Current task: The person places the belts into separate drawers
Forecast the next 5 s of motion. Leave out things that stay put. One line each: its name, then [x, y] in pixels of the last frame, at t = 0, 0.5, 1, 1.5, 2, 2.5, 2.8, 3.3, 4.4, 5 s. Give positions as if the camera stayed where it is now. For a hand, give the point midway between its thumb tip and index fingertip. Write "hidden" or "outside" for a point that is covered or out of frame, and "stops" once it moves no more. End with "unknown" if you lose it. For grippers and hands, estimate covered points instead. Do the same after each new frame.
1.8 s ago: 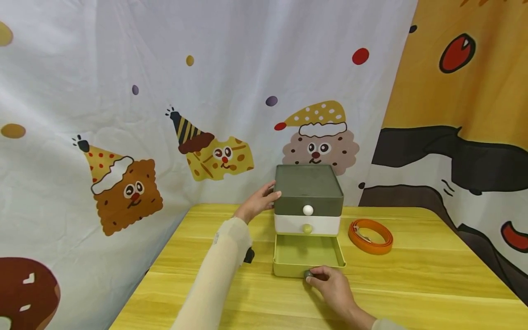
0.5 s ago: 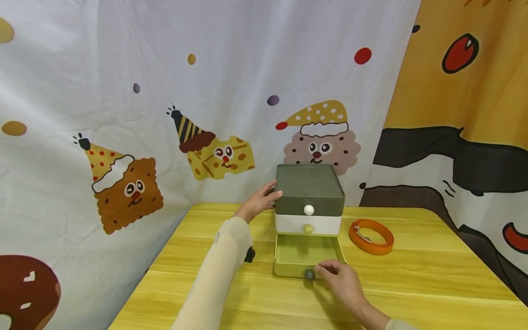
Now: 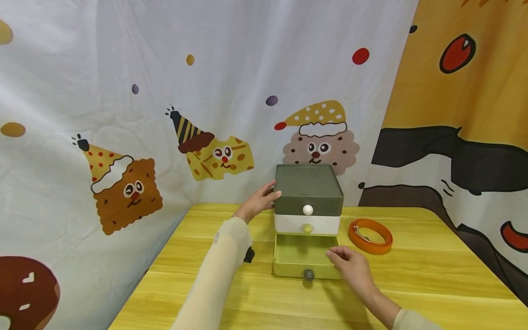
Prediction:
right hand: [329, 253] [343, 244] [357, 240] [369, 238] [380, 237] [389, 239] [390, 240] [388, 239] [382, 243] [380, 247]

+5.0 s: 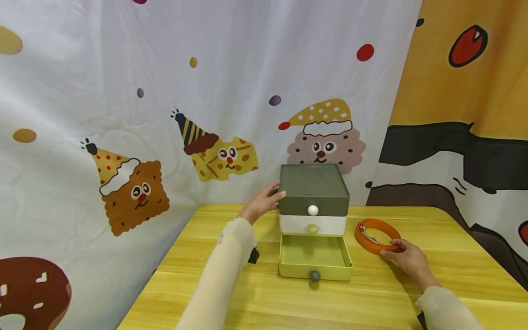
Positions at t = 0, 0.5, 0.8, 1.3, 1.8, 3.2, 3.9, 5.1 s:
coiled orange belt: [378, 237] [377, 237] [376, 238] [373, 239] [368, 241] [374, 230] [367, 241] [330, 254]
right hand: [388, 248] [386, 251] [385, 252] [382, 254] [378, 255] [388, 249] [384, 261] [347, 269]

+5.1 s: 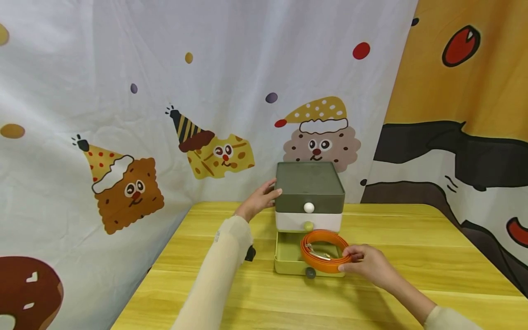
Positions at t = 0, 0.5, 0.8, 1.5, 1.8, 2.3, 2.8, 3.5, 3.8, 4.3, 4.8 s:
coiled orange belt: [326, 251] [321, 251] [315, 250] [312, 249] [311, 247] stops
right hand: [342, 266] [337, 263] [332, 263] [327, 259] [324, 256] [321, 253] [324, 247] [320, 252] [320, 257] [319, 264] [316, 272]

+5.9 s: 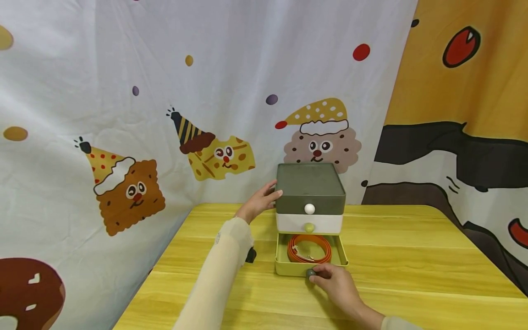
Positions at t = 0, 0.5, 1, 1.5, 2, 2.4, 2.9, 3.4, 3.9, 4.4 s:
light green drawer with gray knob: [311, 256] [312, 254] [311, 251] [310, 249] [309, 247] [309, 245] [308, 244] [309, 242] [308, 239] hidden
right hand: [312, 277] [312, 273] [312, 267] [311, 261] [310, 257] [309, 255] [309, 252] [309, 249] [309, 245] unknown

